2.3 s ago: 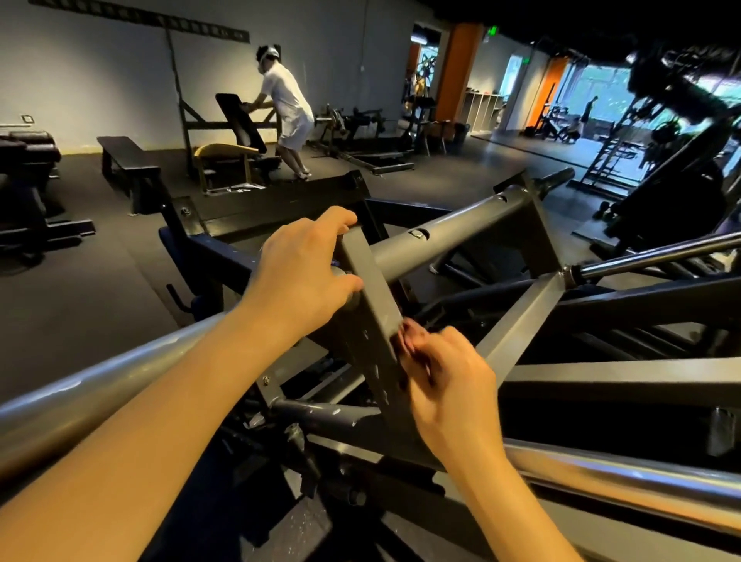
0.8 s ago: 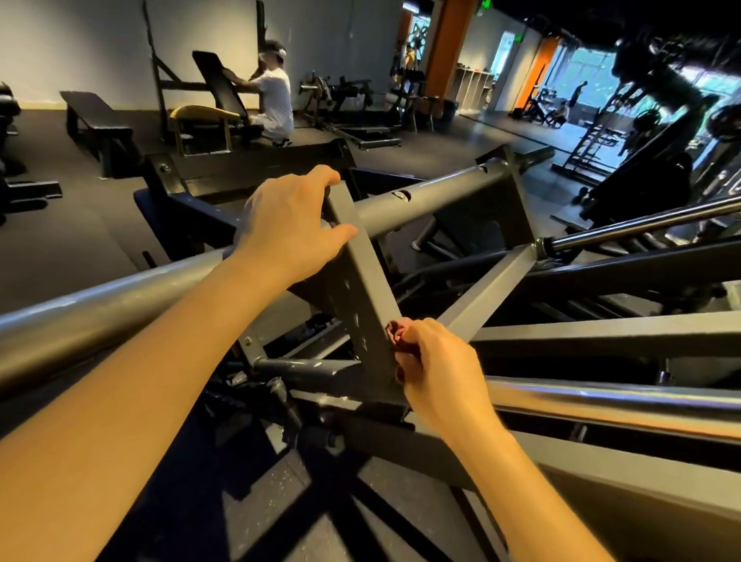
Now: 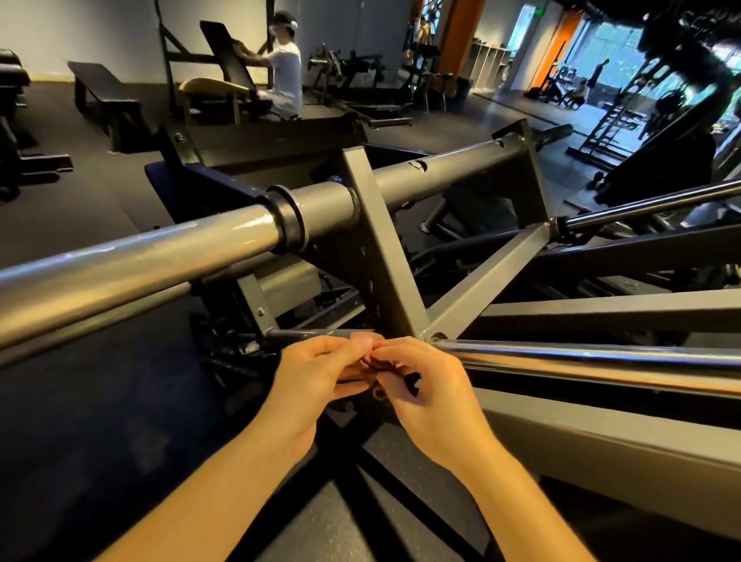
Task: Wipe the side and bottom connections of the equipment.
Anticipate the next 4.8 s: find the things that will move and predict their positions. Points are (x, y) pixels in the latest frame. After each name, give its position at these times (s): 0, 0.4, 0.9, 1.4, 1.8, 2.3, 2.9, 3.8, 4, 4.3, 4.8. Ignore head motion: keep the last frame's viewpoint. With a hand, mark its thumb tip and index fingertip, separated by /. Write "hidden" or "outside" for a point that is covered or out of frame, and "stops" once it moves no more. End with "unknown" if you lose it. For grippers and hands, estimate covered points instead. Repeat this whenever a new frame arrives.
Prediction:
reddish-brown cleaning cloth: (370, 362) (356, 324) (376, 319) (367, 298) (388, 315) (372, 340) (368, 305) (384, 300) (358, 254) (361, 289) (363, 272)
left hand: (367, 340)/(378, 345) (359, 325)/(357, 317) (365, 295)/(375, 306) (360, 284)/(367, 285) (387, 322)/(385, 311) (368, 333)/(370, 329) (359, 290)/(359, 282) (384, 297)/(383, 294) (349, 244)/(349, 239) (352, 271)/(349, 266) (348, 251)/(344, 244)
right hand: (380, 374)/(366, 349) (423, 299)/(431, 267) (414, 308)/(410, 288) (413, 308)/(410, 286) (415, 306)/(411, 287) (424, 307)/(417, 282) (410, 311)/(410, 284) (412, 308)/(410, 285) (410, 309)/(412, 283) (400, 298)/(412, 266) (400, 300)/(411, 267)

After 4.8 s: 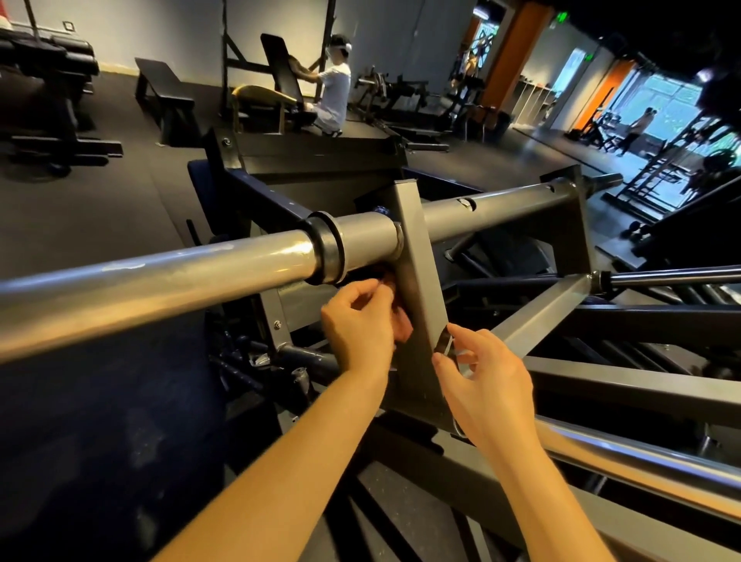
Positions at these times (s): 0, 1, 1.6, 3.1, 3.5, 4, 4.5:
reddish-brown cleaning cloth: (396, 311) (425, 350) (420, 397) (354, 368) (370, 414) (388, 322) (369, 218)
left hand: (383, 286)/(381, 278) (420, 338)/(418, 333) (416, 396)/(414, 376) (352, 371)/(352, 359) (369, 392)/(381, 384) (387, 282)/(395, 252) (160, 238)/(163, 212)
right hand: (433, 348)/(448, 312) (439, 355)/(449, 313) (452, 376)/(453, 323) (442, 378)/(442, 341) (433, 373)/(438, 338) (406, 297)/(397, 281) (350, 245)/(347, 226)

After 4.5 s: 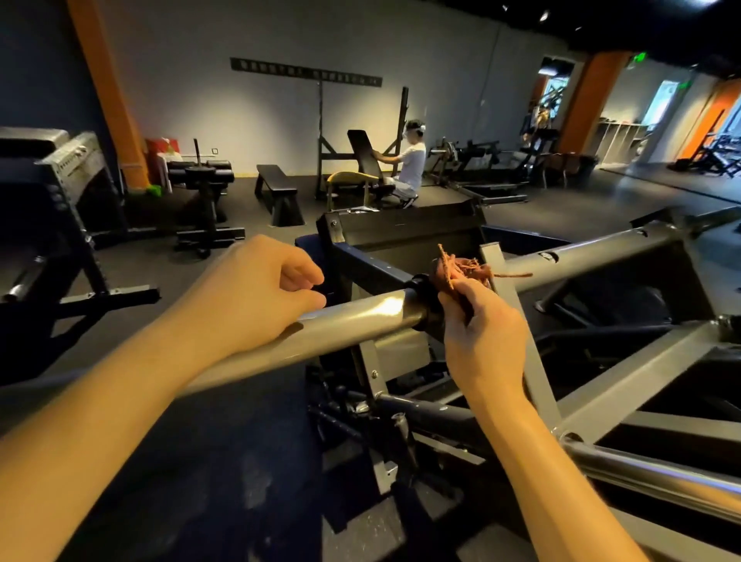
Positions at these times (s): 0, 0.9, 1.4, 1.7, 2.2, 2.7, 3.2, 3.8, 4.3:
reddish-brown cleaning cloth: (461, 276) (312, 295) (332, 291) (205, 323) (124, 321) (113, 325) (169, 299) (169, 310) outside
left hand: (328, 298)/(329, 281) (243, 373)/(233, 314) (179, 398)/(181, 323) (99, 395)/(161, 326) outside/(95, 362) (13, 382)/(90, 372) (211, 289)/(234, 277) (172, 308)/(189, 299) (46, 274)/(69, 306)
right hand: (448, 298)/(444, 283) (320, 342)/(302, 312) (336, 330)/(327, 301) (198, 379)/(198, 340) (129, 356)/(109, 330) (133, 354)/(93, 325) (167, 332)/(151, 310) (151, 333)/(160, 313) outside

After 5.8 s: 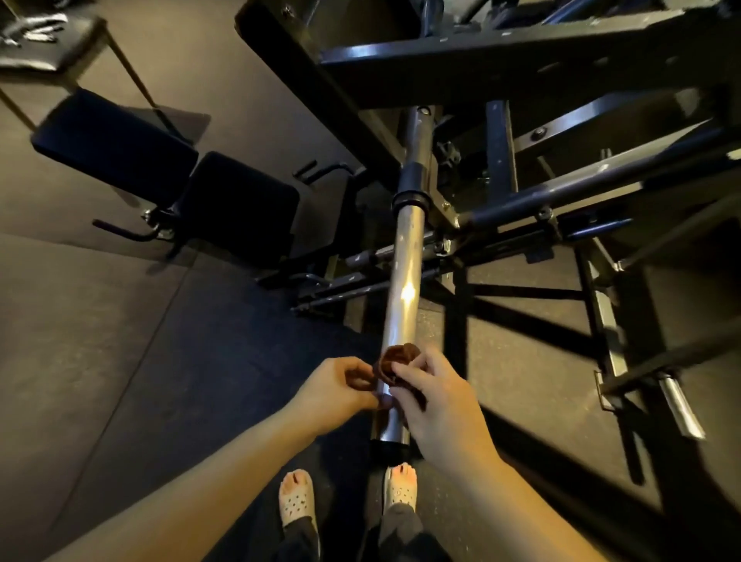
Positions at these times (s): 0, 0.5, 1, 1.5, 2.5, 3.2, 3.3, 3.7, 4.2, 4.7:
reddish-brown cleaning cloth: (396, 364) (426, 340) (379, 275) (398, 224) (410, 210) (416, 236) (430, 208) (440, 251) (504, 94) (452, 80)
left hand: (390, 402)/(384, 382) (386, 374)/(382, 342) (386, 373)/(386, 343) (395, 345)/(389, 327) (398, 309)/(390, 282) (405, 253)/(402, 247) (401, 253)/(399, 247) (409, 228)/(404, 226) (437, 36)/(451, 16) (472, 36)/(481, 31)
right hand: (390, 390)/(384, 368) (422, 353)/(418, 343) (380, 291)/(380, 279) (396, 238)/(394, 224) (405, 226)/(404, 214) (413, 249)/(409, 239) (422, 219)/(419, 210) (444, 242)/(442, 232) (513, 88)/(545, 72) (451, 79)/(466, 61)

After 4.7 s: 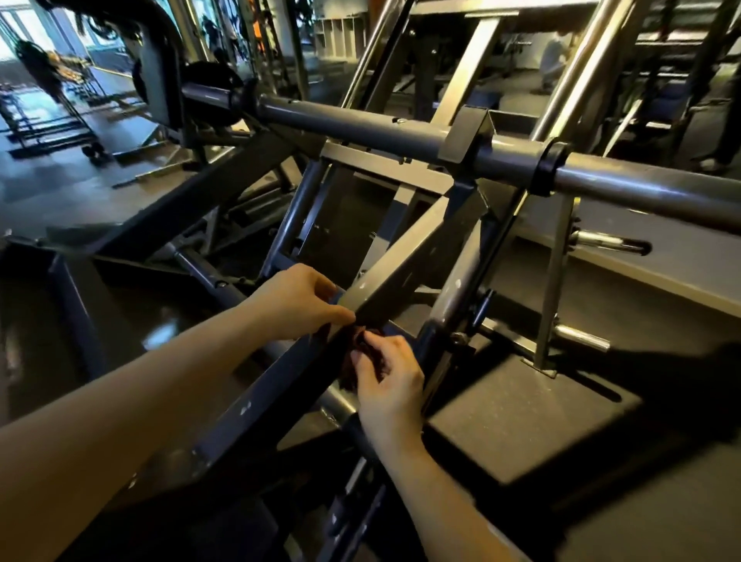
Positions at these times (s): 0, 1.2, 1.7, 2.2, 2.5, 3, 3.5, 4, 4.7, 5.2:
reddish-brown cleaning cloth: (360, 352) (431, 267) (431, 274) (410, 288) (475, 225) (455, 249) (405, 292) (418, 280) (246, 457) (221, 404)
left hand: (353, 315)/(346, 301) (352, 319)/(355, 298) (394, 277)/(381, 251) (396, 278)/(382, 258) (397, 277)/(383, 255) (396, 276)/(385, 251) (397, 275)/(386, 256) (398, 276)/(390, 259) (224, 426)/(239, 419) (206, 435)/(236, 353)
right hand: (358, 352)/(358, 331) (437, 266)/(434, 263) (432, 269)/(432, 259) (418, 273)/(415, 269) (474, 219)/(474, 216) (452, 247)/(448, 245) (410, 287)/(406, 287) (423, 270)/(422, 270) (249, 432)/(249, 434) (248, 400)/(246, 387)

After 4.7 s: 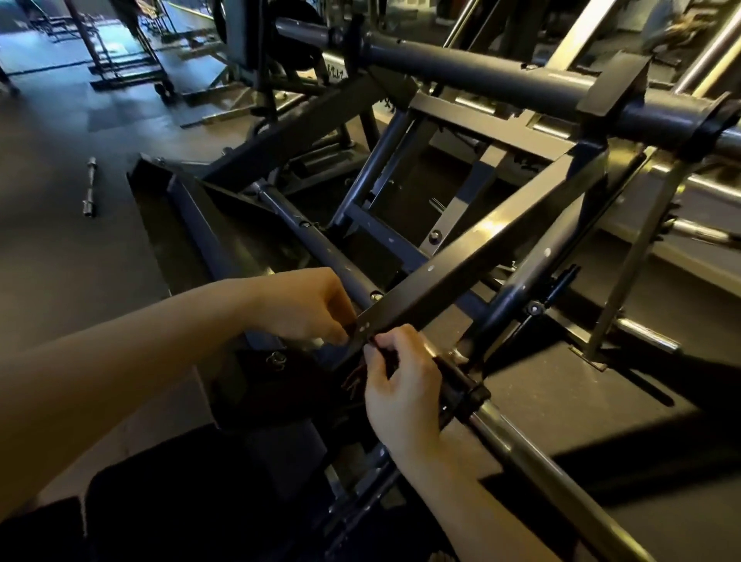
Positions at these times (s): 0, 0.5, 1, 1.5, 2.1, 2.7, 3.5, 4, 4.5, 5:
reddish-brown cleaning cloth: (366, 369) (379, 310) (326, 331) (363, 310) (343, 332) (384, 299) (431, 260) (468, 228) (449, 245) (466, 230)
left hand: (349, 339)/(357, 336) (374, 332)/(390, 269) (327, 329)/(344, 309) (365, 304)/(375, 287) (340, 343)/(351, 321) (389, 297)/(394, 280) (437, 261)/(439, 248) (474, 229)/(472, 220) (457, 243)/(455, 234) (471, 233)/(469, 224)
right hand: (368, 348)/(371, 349) (405, 311)/(399, 300) (419, 303)/(415, 289) (433, 300)/(449, 270) (434, 302)/(455, 271) (444, 289)/(497, 246) (524, 233)/(541, 211) (529, 236)/(533, 215) (534, 241)/(532, 216) (554, 216)/(566, 192)

